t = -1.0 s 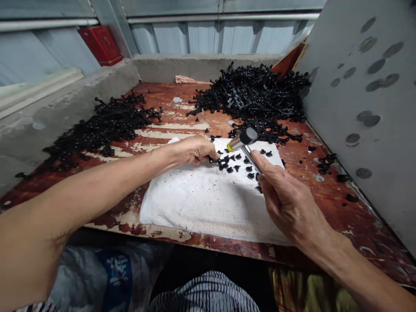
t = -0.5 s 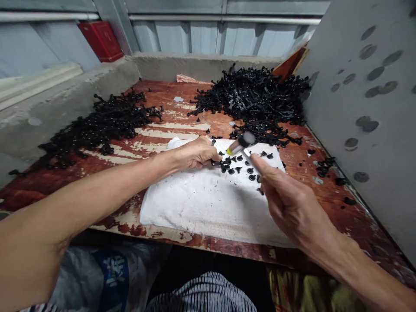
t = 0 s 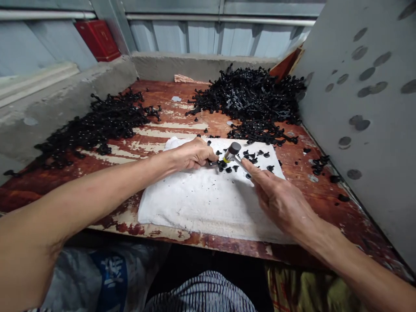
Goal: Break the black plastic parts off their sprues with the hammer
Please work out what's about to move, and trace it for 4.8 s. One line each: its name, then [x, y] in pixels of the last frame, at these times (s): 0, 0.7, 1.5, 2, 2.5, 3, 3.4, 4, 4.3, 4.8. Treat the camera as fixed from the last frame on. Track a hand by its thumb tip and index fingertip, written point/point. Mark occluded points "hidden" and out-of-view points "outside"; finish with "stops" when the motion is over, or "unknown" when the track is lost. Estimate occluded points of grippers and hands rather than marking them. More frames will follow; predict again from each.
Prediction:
hammer with yellow and black tips: [247, 170] [248, 166] [267, 195] [268, 195] [265, 210] [268, 202] [271, 199] [271, 199] [270, 199] [263, 178]
black plastic branched parts: [211, 163] [207, 170] [207, 178] [212, 183] [230, 189] [220, 185] [216, 181] stops
left hand: [217, 159]/[213, 157] [215, 164]/[212, 163] [225, 166]/[217, 169] [226, 170]/[227, 163] [240, 174]/[238, 168] [228, 171]/[229, 179] [226, 169]/[225, 177] stops
right hand: [261, 183]/[245, 158] [260, 181]/[244, 157] [269, 196]/[262, 178] [268, 197]/[260, 181] [240, 209]/[248, 214] [251, 198]/[253, 203] [258, 197]/[260, 201] [257, 198]/[258, 201] [259, 197]/[257, 201] [268, 192]/[255, 162]

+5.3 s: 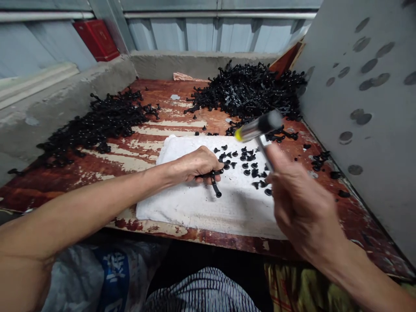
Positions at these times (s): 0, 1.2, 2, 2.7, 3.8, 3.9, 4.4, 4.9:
hammer with yellow and black tips: [270, 161] [246, 168] [272, 174] [266, 180] [267, 180] [267, 180] [267, 180] [250, 168]
black plastic branched parts: [211, 175] [212, 175] [206, 161] [203, 147] [198, 147] stops
left hand: [222, 167]/[222, 174] [222, 170]/[224, 177] [216, 157]/[212, 152] [211, 144]/[212, 142] [204, 142]/[209, 142] [204, 142]/[209, 142] [204, 142]/[206, 140] [204, 140]/[200, 136]
right hand: [271, 183]/[258, 149] [269, 184]/[251, 155] [271, 183]/[267, 156] [266, 184]/[265, 165] [267, 185]/[268, 163] [267, 184]/[268, 163] [267, 185]/[267, 164] [251, 180]/[243, 158]

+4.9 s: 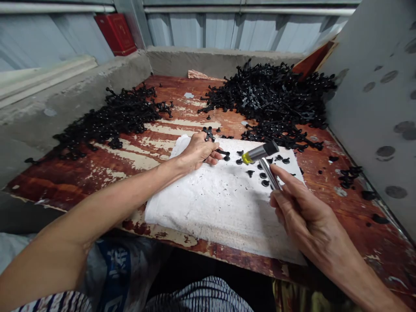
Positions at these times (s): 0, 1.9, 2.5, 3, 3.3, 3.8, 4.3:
hammer with yellow and black tips: [274, 181] hidden [288, 194] stops
black plastic branched parts: [213, 148] [216, 178] [217, 160] stops
left hand: [219, 143]/[216, 139] [213, 175]/[215, 175] [232, 153]/[229, 154] [230, 160]/[231, 156] stops

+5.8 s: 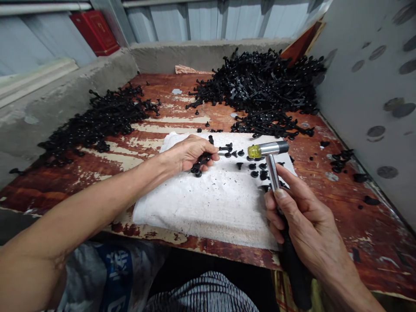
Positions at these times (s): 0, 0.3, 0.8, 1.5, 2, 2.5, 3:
hammer with yellow and black tips: [275, 182] [275, 182] [275, 181] [275, 182] [264, 173] [267, 146] [249, 154]
right hand: [275, 187]/[273, 164] [275, 188]/[273, 164] [275, 187]/[272, 164] [275, 188]/[273, 164] [266, 183]/[258, 157] [270, 165]/[257, 134] [269, 167]/[251, 141]

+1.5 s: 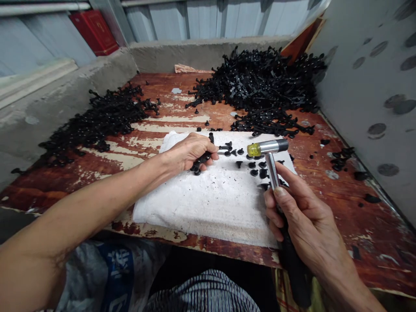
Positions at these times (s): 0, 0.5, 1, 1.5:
hammer with yellow and black tips: [274, 180] [263, 171] [266, 144] [249, 152]
right hand: [275, 186]/[272, 162] [266, 181]/[258, 155] [270, 163]/[256, 132] [269, 165]/[251, 139]

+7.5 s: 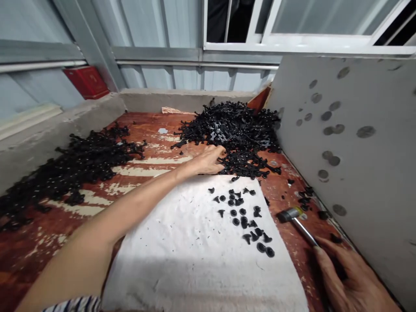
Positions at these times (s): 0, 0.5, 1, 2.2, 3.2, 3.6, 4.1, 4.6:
handful of black plastic arms: [231, 160] [236, 165] [237, 165] [210, 167] stops
small black plastic cap: hidden hidden hidden hidden hidden hidden [216, 198] [208, 212]

